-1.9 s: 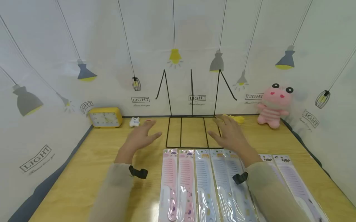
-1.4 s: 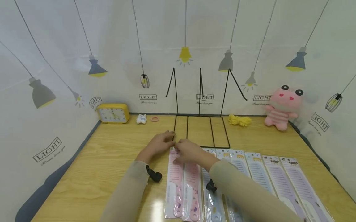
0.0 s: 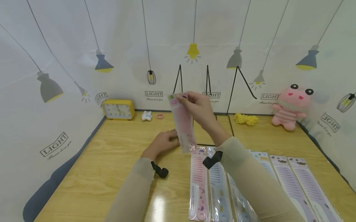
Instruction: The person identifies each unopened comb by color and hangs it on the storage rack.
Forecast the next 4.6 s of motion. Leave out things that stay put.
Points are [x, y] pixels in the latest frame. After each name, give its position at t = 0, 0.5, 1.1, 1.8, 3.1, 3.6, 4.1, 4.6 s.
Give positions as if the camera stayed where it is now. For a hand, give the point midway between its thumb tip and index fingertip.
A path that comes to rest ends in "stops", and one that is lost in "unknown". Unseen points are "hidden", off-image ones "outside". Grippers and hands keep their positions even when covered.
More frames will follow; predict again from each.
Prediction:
packaged pink comb: [183, 123] [179, 123] [176, 122] [176, 122] [179, 93] stops
right hand: [178, 98] [173, 98] [175, 99] [174, 97] [182, 79] [186, 92] [193, 127] [198, 149]

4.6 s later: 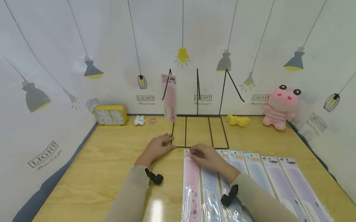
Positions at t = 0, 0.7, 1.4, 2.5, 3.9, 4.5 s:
packaged pink comb: [191, 186] [191, 185] [186, 181] [186, 176] [171, 127] [173, 119]
right hand: [190, 152] [191, 151] [193, 148] [195, 142] [167, 102] [168, 97]

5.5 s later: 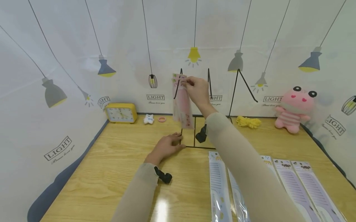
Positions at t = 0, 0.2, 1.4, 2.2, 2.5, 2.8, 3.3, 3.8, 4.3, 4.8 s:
right hand: [183, 84] [183, 83] [193, 118] [210, 141] [216, 154] [217, 155] [217, 154] [217, 155] [218, 156] [220, 149]

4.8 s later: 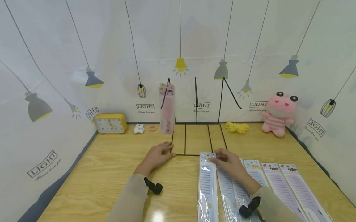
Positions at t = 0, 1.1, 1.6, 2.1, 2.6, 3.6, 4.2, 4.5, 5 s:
packaged blue comb: [208, 188] [211, 181] [204, 155] [192, 136] [195, 133] [194, 108] stops
right hand: [210, 155] [212, 145] [209, 124] [200, 111] [201, 108] [199, 89] [208, 105] [212, 121] [222, 155]

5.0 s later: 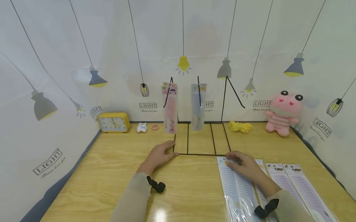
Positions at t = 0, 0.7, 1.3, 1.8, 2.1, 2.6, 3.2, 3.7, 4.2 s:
packaged blue comb: [229, 192] [226, 193] [227, 193] [226, 188] [226, 187] [226, 182] [201, 137] [200, 132] [201, 128]
right hand: [224, 154] [220, 161] [223, 160] [226, 154] [226, 153] [228, 148] [208, 116] [206, 110] [205, 107]

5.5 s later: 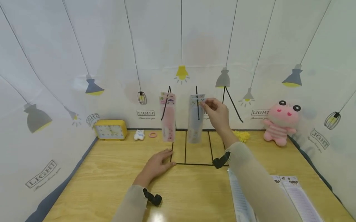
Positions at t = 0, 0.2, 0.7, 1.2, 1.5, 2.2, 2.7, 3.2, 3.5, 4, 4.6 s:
packaged blue comb: [240, 200] [240, 200] [240, 200] [240, 200] [240, 200] [241, 203] [243, 196] [246, 191] [246, 191] [246, 191] [248, 173]
right hand: [201, 103] [201, 104] [207, 108] [231, 152] [236, 164] [237, 169] [240, 159] [245, 156] [246, 156] [246, 154] [250, 140]

